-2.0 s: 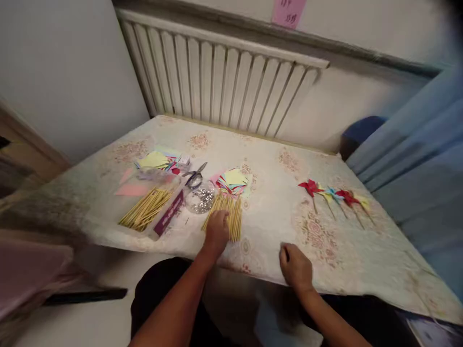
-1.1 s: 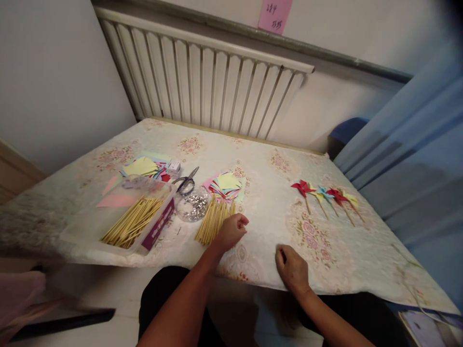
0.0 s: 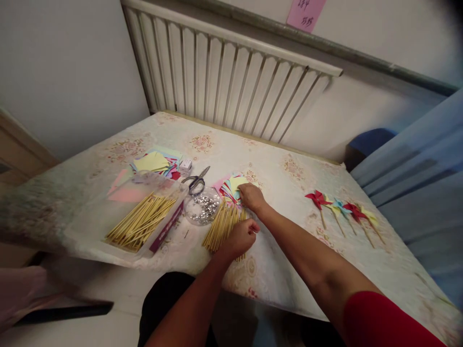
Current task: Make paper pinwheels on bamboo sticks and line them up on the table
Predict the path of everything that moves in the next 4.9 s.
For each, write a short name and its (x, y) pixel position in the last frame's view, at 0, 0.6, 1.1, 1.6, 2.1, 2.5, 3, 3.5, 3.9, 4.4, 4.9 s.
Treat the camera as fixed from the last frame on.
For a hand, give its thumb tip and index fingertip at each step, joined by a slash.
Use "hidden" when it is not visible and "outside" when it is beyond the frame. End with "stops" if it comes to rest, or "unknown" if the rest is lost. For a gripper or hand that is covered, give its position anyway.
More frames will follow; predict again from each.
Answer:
yellow paper square: (238, 183) (261, 175) (268, 211) (265, 217) (266, 223) (268, 226) (279, 221) (274, 220) (273, 219) (269, 222) (269, 223)
left hand: (252, 237)/(258, 233) (254, 228)/(255, 224) (260, 219)/(259, 212) (257, 222)/(255, 211) (259, 222)/(257, 210) (257, 221)/(254, 206) (263, 232)/(275, 225) (266, 230)/(266, 230) (263, 225)/(261, 227) stops
right hand: (241, 192)/(240, 193) (272, 174)/(269, 179) (280, 212)/(278, 211) (274, 220)/(271, 215) (272, 223)/(268, 211) (270, 223)/(269, 212) (279, 218)/(283, 212) (277, 221)/(278, 212) (275, 224)/(276, 217) (270, 227)/(272, 219) (268, 228)/(270, 220)

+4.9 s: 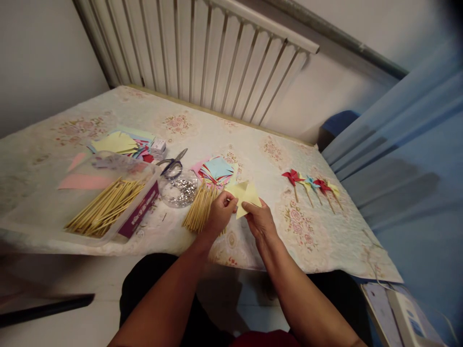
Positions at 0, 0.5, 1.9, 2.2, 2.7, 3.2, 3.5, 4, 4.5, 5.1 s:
left hand: (238, 199)/(234, 202) (237, 199)/(234, 203) (239, 203)/(238, 196) (237, 201)/(238, 194) (238, 200)/(237, 194) (237, 199)/(239, 197) stops
right hand: (243, 203)/(246, 196) (242, 202)/(245, 196) (239, 203)/(243, 197) (240, 205)/(244, 197) (255, 214)/(256, 209) (253, 215)/(252, 213) (252, 216)/(251, 212) (251, 218)/(249, 213) (249, 221)/(247, 212) (246, 213)/(249, 216)

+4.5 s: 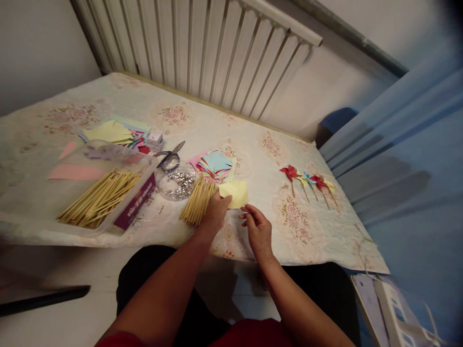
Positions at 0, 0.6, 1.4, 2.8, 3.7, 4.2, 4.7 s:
yellow paper square: (234, 195) (235, 195) (235, 196) (243, 199) stops
left hand: (235, 196)/(235, 189) (233, 198)/(234, 191) (233, 198)/(234, 191) (242, 203)/(242, 197) (244, 204)/(247, 198) (241, 204)/(243, 200) (240, 203)/(243, 200)

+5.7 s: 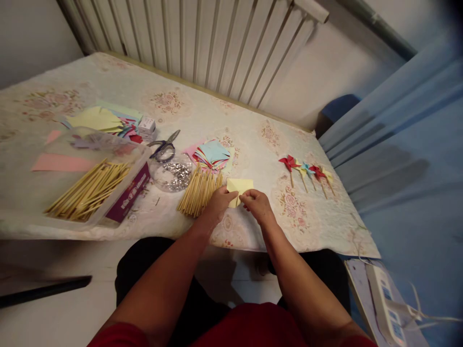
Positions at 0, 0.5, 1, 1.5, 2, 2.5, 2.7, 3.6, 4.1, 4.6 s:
right hand: (241, 196)/(243, 200) (241, 196)/(243, 201) (241, 196)/(243, 201) (241, 195)/(244, 201) (248, 192)/(251, 191) (245, 194)/(245, 193) (244, 196)/(243, 193) (243, 196)/(243, 191) (252, 197)/(255, 195) (251, 197)/(253, 197)

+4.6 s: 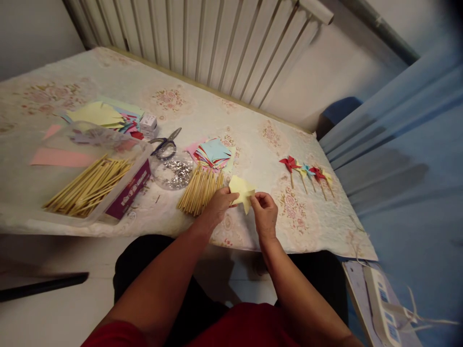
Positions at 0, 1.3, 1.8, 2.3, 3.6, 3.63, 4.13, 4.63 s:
right hand: (252, 197)/(254, 197) (249, 198)/(249, 195) (248, 199)/(246, 197) (252, 199)/(247, 198) (245, 200)/(240, 197) (245, 201)/(240, 197) (247, 202)/(241, 195) (257, 198)/(257, 193)

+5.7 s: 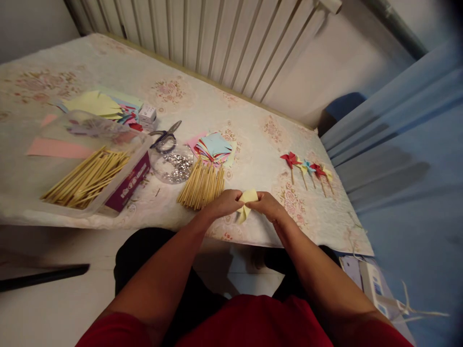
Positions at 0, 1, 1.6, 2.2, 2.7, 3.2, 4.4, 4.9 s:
yellow paper square: (246, 203) (245, 189) (245, 189) (242, 189) stops
right hand: (247, 205)/(245, 203) (246, 191)/(245, 191) (253, 189)/(254, 189) (255, 194)/(253, 194) (252, 195)/(250, 196) (251, 195)/(247, 197) (250, 198)/(242, 193) (249, 196)/(243, 193)

